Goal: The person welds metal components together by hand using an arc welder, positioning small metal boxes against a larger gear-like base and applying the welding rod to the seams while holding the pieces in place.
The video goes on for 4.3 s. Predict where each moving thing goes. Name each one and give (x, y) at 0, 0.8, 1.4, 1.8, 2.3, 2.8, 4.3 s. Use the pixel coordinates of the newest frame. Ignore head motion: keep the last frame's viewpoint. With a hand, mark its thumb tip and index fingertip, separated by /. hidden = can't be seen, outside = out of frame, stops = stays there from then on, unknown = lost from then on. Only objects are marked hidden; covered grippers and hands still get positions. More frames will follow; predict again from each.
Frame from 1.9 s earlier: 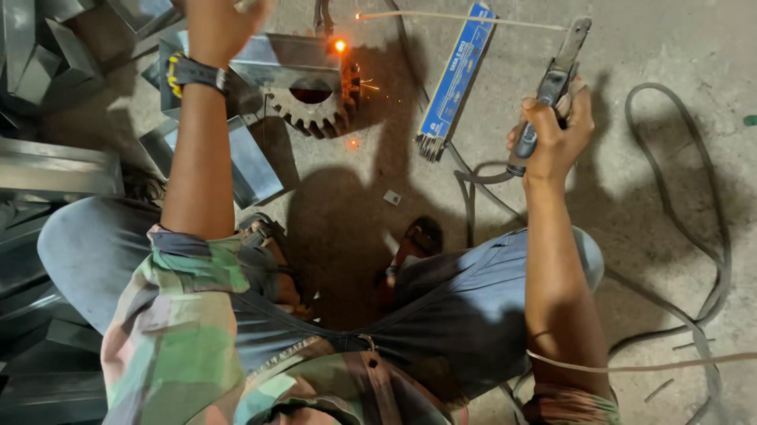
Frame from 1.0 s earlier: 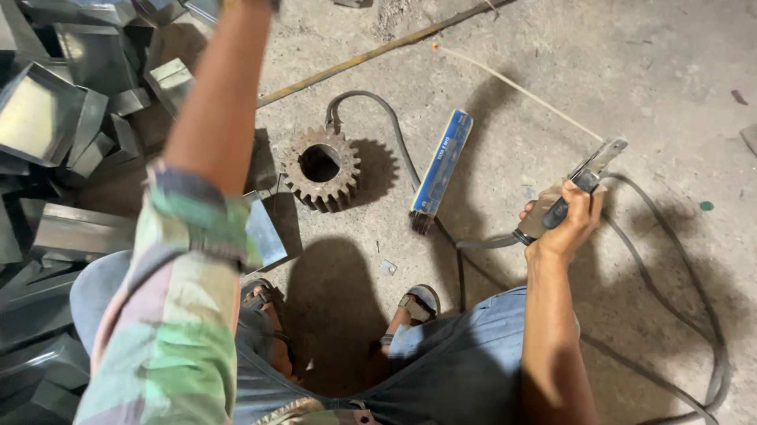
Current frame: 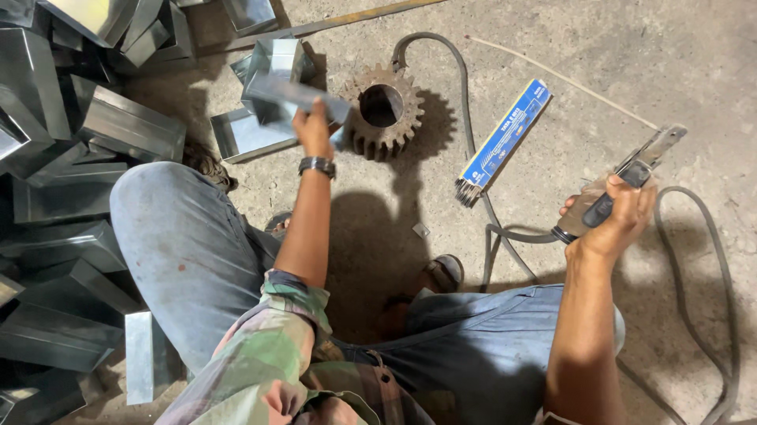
electrode holder with welding rod: (623, 183) (604, 189) (601, 184) (596, 182) (597, 184) (599, 186) (618, 186)
small sheet-metal box: (296, 104) (393, 69) (393, 69) (393, 69) (393, 69) (393, 69) (373, 65)
left hand: (321, 101)/(322, 101) (211, 79)/(227, 108) (224, 29)/(229, 30) (230, 18)/(240, 19) outside outside (330, 38)/(317, 42)
right hand: (618, 184)/(627, 178) (591, 189)/(609, 172) (577, 192)/(607, 166) (576, 190)/(605, 164) (576, 193)/(604, 167) (578, 195)/(608, 166) (592, 190)/(613, 180)

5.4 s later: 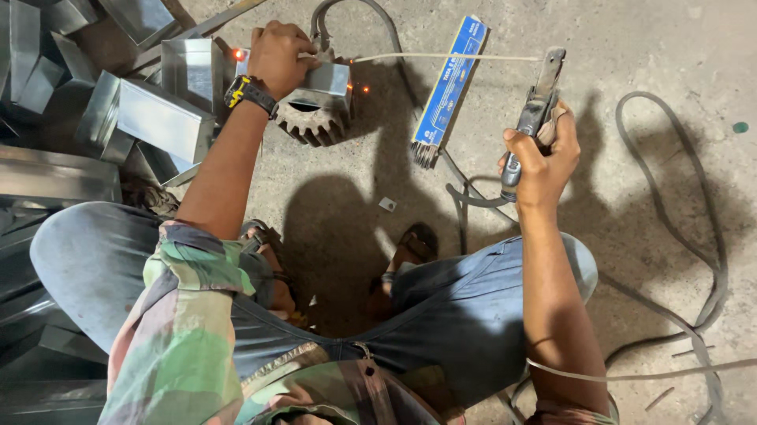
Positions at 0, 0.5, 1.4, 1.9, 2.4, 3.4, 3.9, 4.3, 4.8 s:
electrode holder with welding rod: (532, 118) (531, 116) (541, 111) (525, 112) (532, 109) (527, 117) (518, 115) stops
small sheet-metal box: (302, 76) (298, 66) (298, 66) (298, 66) (296, 76) (295, 91) (295, 56) (297, 49) (291, 42)
right hand: (512, 132)/(535, 98) (512, 133)/(535, 97) (516, 124)/(536, 101) (506, 126)/(526, 93) (513, 126)/(535, 96) (506, 128)/(522, 105) (498, 132)/(516, 108) (495, 131)/(520, 98) (496, 130)/(520, 95)

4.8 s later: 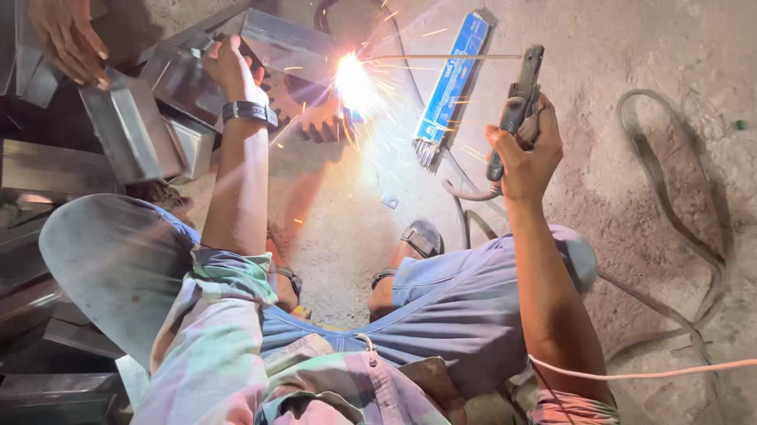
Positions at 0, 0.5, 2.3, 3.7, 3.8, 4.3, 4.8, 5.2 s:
electrode holder with welding rod: (517, 109) (527, 108) (516, 110) (590, 115) (610, 116) (643, 136) (631, 132) (610, 126)
small sheet-metal box: (290, 45) (290, 55) (299, 76) (299, 76) (306, 76) (315, 67) hidden hidden
left hand: (233, 37)/(220, 43) (243, 42)/(241, 51) unknown
right hand: (494, 129)/(517, 94) (501, 124)/(527, 91) (495, 129)/(519, 92) (574, 118)/(588, 107) (596, 119)/(606, 113) (646, 131)/(637, 130) (635, 131)/(627, 127) (610, 121)/(609, 118)

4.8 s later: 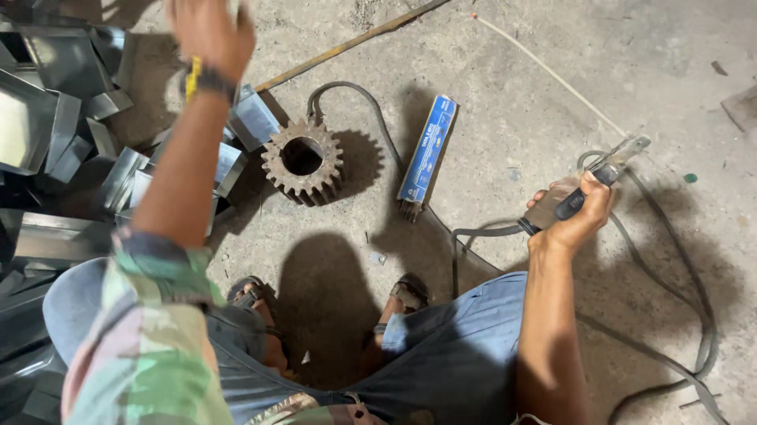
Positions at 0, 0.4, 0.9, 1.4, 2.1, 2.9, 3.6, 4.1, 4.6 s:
electrode holder with welding rod: (591, 182) (572, 177) (571, 169) (551, 174) (498, 170) (486, 171) (483, 172) (495, 168) (492, 170)
small sheet-metal box: (225, 168) (225, 168) (225, 168) (212, 117) (290, 127) (290, 127) (290, 127) (290, 127) (291, 138)
left hand: (243, 39)/(224, 20) (215, 188)/(178, 194) (228, 186)/(222, 177) (259, 131)/(252, 140) (301, 157)/(295, 151) (196, 106)/(198, 108) (208, 110)/(209, 111) (236, 119)/(228, 122) (292, 119)/(287, 109)
right hand: (594, 181)/(588, 178) (571, 173)/(570, 170) (572, 168)/(564, 165) (552, 171)/(552, 169) (485, 180)/(495, 167) (470, 183)/(484, 155) (467, 182)/(481, 157) (478, 179)/(489, 164) (474, 178)/(488, 156)

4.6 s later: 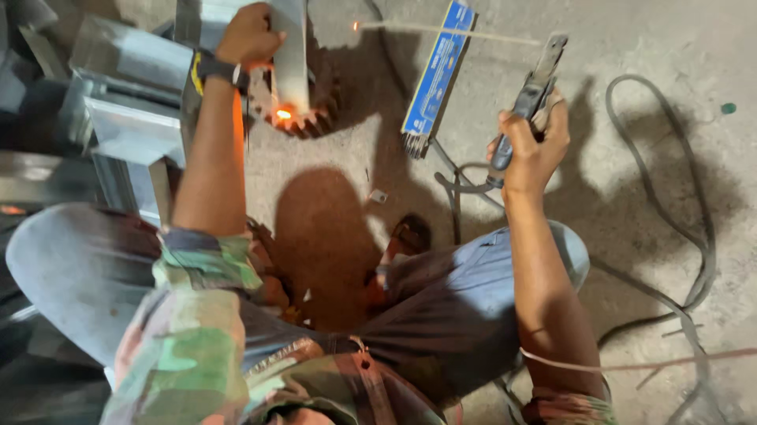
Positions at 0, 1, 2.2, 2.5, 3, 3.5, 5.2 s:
electrode holder with welding rod: (529, 104) (519, 107) (540, 103) (549, 103) (527, 105) (512, 102) (507, 95)
small sheet-metal box: (290, 57) (293, 90) (305, 167) (307, 157) (284, 41) (292, 42) hidden
left hand: (289, 34)/(283, 21) (293, 71)/(281, 31) (310, 193)/(309, 189) (304, 158)/(304, 148) (280, 44)/(271, 11) (265, 47)/(267, 14) unknown
right hand: (506, 113)/(525, 87) (498, 120)/(523, 83) (524, 112)/(539, 93) (535, 113)/(546, 99) (504, 117)/(531, 85) (484, 119)/(519, 83) (479, 124)/(513, 79)

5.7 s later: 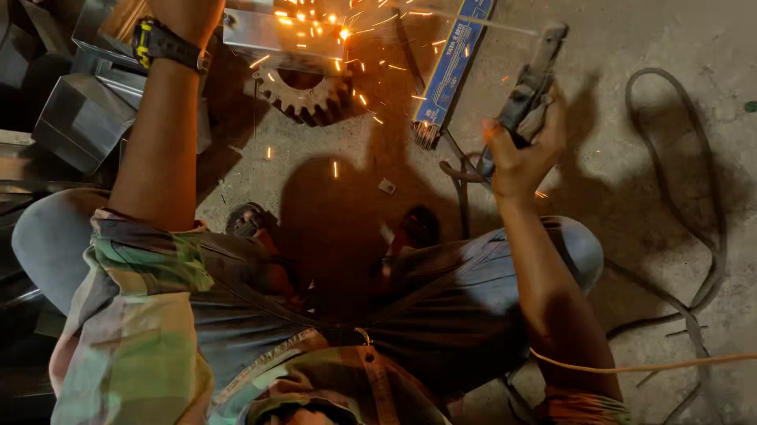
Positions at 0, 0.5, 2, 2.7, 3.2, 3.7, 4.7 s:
electrode holder with welding rod: (525, 97) (510, 98) (512, 97) (511, 92) (517, 98) (507, 98) (508, 100)

